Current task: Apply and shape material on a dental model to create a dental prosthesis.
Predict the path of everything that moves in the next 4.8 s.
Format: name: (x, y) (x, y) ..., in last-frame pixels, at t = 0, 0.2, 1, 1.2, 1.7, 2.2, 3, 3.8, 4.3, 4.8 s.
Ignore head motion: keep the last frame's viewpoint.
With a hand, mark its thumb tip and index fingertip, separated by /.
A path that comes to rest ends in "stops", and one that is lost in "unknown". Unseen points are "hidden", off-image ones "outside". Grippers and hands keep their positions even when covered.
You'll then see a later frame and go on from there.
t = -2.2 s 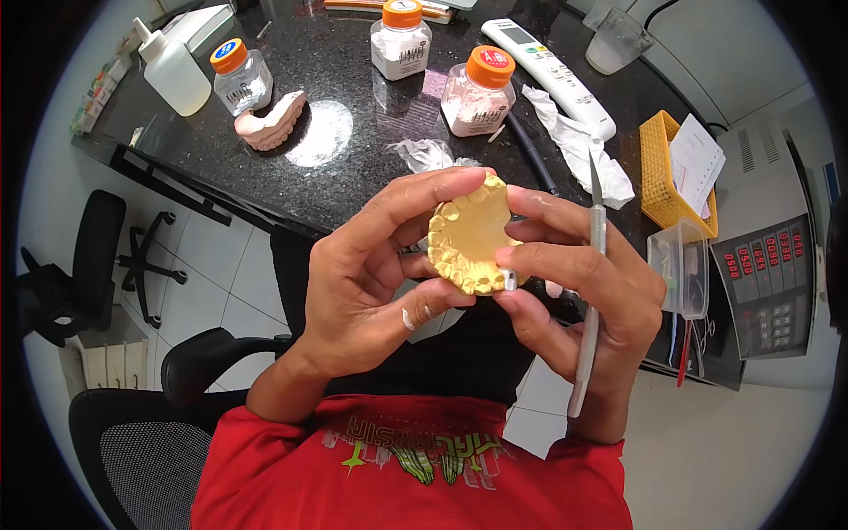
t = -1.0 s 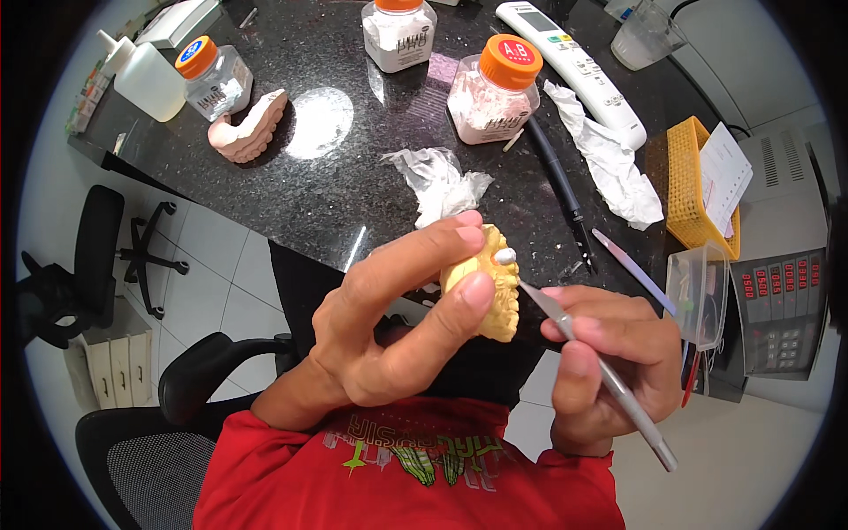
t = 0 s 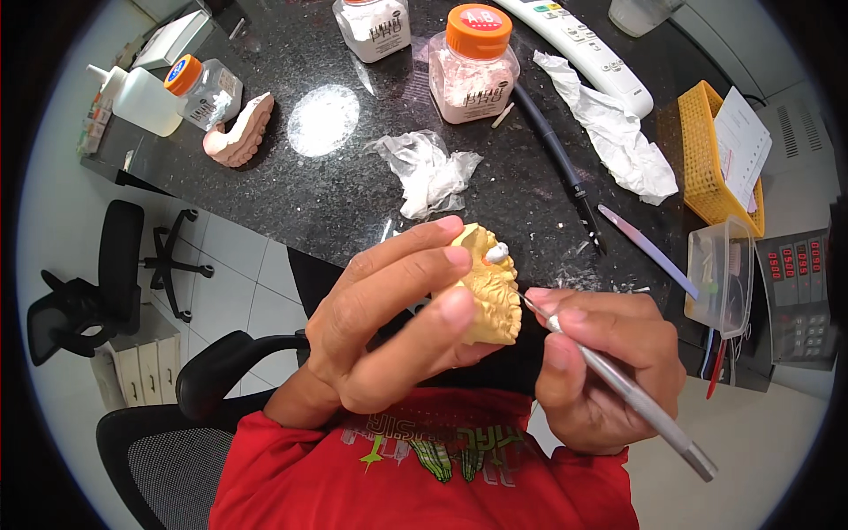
metal scalpel: (616, 382) (609, 373) (596, 363) (597, 364) (595, 362) (586, 368) (602, 368) (597, 380) (614, 358) (588, 384)
left hand: (499, 344)/(467, 301) (497, 343)/(472, 313) (484, 329)/(457, 322) (489, 329)/(458, 320) (484, 328)/(455, 319) (451, 341)/(464, 327) (458, 335)/(458, 328) (485, 325)/(458, 323) (483, 324)/(455, 323) (477, 322)/(456, 319)
right hand: (538, 332)/(571, 315) (532, 328)/(560, 304) (520, 314)/(551, 293) (523, 315)/(554, 294) (523, 313)/(553, 291) (517, 329)/(547, 299) (523, 317)/(539, 296) (524, 316)/(540, 299) (534, 310)/(546, 291) (523, 313)/(537, 295)

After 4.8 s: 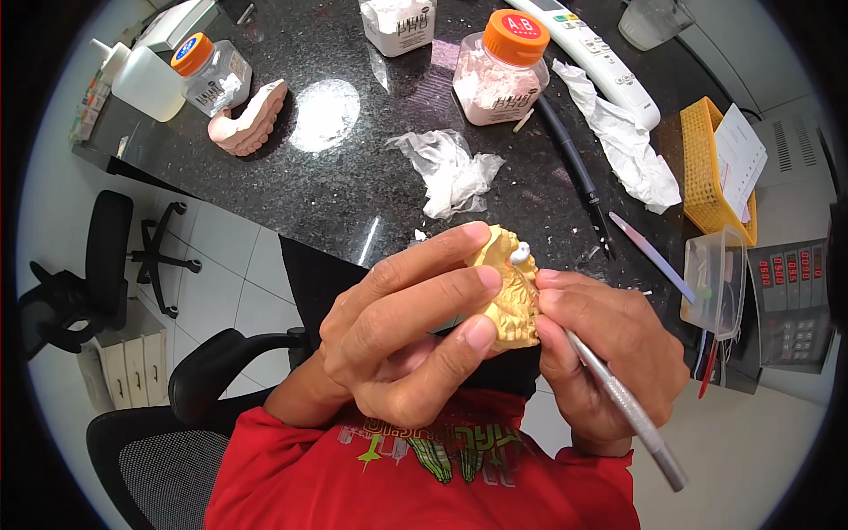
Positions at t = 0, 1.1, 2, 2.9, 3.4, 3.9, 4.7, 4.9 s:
yellow dental model: (506, 288) (439, 270) (460, 286) (458, 285) (458, 285) (459, 283) (449, 261) (446, 261)
metal scalpel: (606, 380) (666, 460) (628, 343) (625, 342) (626, 340) (628, 334) (603, 342) (599, 341)
white dental crown: (519, 252) (487, 290) (524, 314) (519, 317) (519, 317) (520, 314) (490, 307) (486, 309)
left hand: (499, 322)/(489, 319) (319, 238)/(417, 184) (396, 280)/(434, 192) (429, 299)/(436, 195) (432, 296)/(436, 203) (432, 289)/(435, 198) (406, 296)/(424, 164) (405, 303)/(420, 165)
right hand: (542, 313)/(560, 296) (683, 441)/(644, 318) (519, 314)/(557, 178) (517, 319)/(550, 192) (518, 322)/(549, 204) (516, 325)/(545, 201) (479, 329)/(531, 214) (476, 332)/(525, 223)

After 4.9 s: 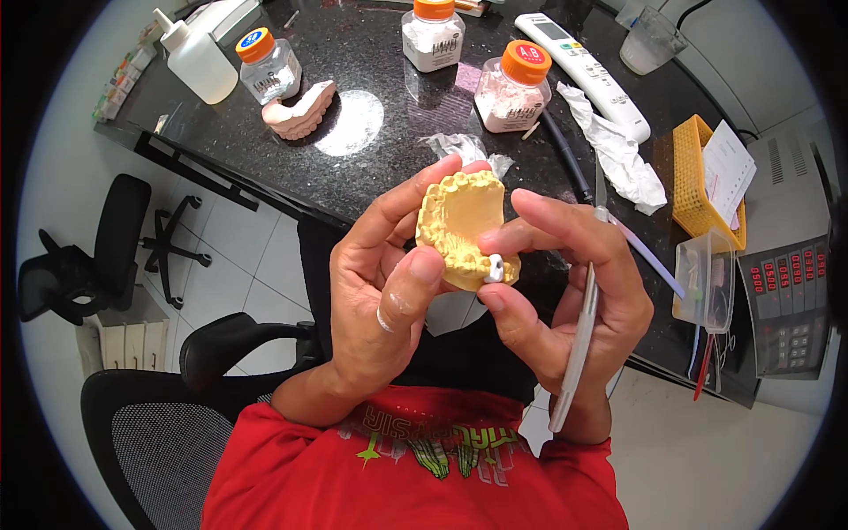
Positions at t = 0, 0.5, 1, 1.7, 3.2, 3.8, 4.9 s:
metal scalpel: (588, 298) (593, 299) (596, 297) (588, 300) (648, 332) (600, 304) (600, 304)
white dental crown: (494, 269) (499, 271) (503, 270) (493, 268) (508, 253) (514, 258) (506, 277)
left hand: (433, 249)/(445, 158) (434, 254)/(444, 162) (436, 258)/(445, 163) (461, 278)/(436, 160) (470, 269)/(448, 194) (495, 302)/(435, 181) (467, 300)/(436, 166)
right hand: (485, 295)/(526, 197) (489, 299)/(530, 207) (492, 297)/(532, 202) (484, 295)/(523, 206) (616, 239)/(611, 223) (511, 276)/(547, 197) (484, 313)/(546, 197)

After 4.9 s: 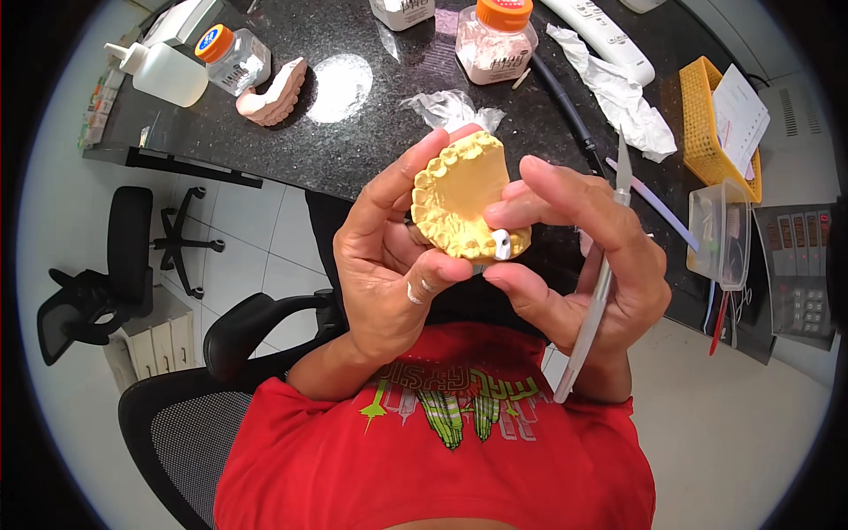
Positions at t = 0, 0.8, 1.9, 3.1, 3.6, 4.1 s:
right hand: (483, 281)/(537, 157) (487, 276)/(538, 171) (484, 271)/(528, 174) stops

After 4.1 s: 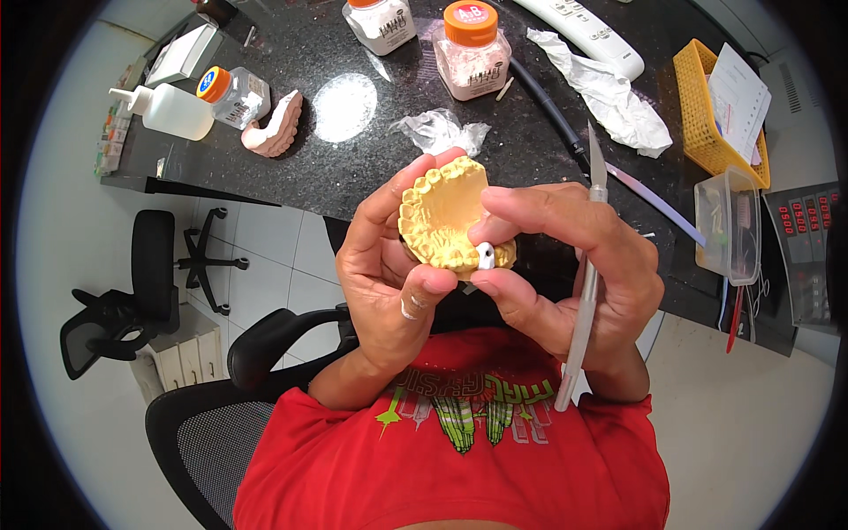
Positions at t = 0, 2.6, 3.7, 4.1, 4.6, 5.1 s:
yellow dental model: (448, 217) (451, 217) (448, 216) (370, 143) (376, 137) (373, 135)
metal scalpel: (590, 269) hidden (667, 266) (670, 249) (666, 233) (665, 239)
white dental crown: (485, 256) (490, 252) (585, 228) (604, 221) (608, 214) (605, 210)
left hand: (444, 286)/(414, 155) (445, 283)/(414, 152) (470, 285)/(404, 159) (396, 174)/(331, 128) (395, 169)/(333, 134) (559, 252)/(547, 234)

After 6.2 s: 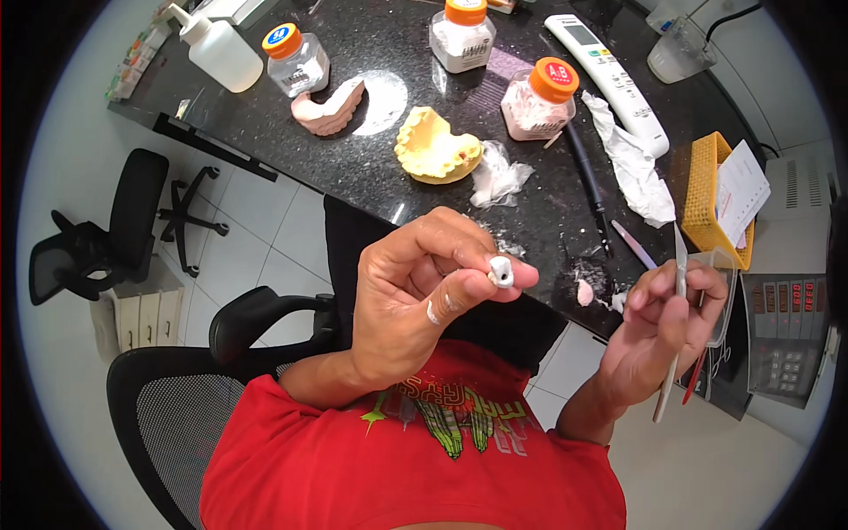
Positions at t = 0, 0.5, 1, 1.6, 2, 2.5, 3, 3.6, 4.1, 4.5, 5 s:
metal scalpel: (677, 318) (750, 233) (639, 167) (610, 159) (578, 151) stops
white dental crown: (501, 272) (446, 269) (433, 274) (449, 267) (458, 267) stops
small wooden stick: (553, 139) (553, 139) (553, 139) (541, 195) (526, 253) (475, 258) stops
left hand: (490, 285)/(491, 271) (436, 273)/(440, 263) (420, 269)/(426, 264) (433, 266)/(440, 259) (440, 268)/(437, 262) (447, 273)/(438, 260) (450, 277)/(450, 259) (448, 277)/(448, 259) unknown
right hand: (690, 298)/(697, 262) (710, 235)/(719, 212) (656, 187)/(661, 170) (586, 166)/(574, 148) (540, 264)/(565, 231) (486, 276)/(502, 250) (483, 277)/(488, 247) (480, 272)/(486, 243) (478, 264)/(489, 243) (477, 265)/(486, 243) (481, 262)/(499, 240)

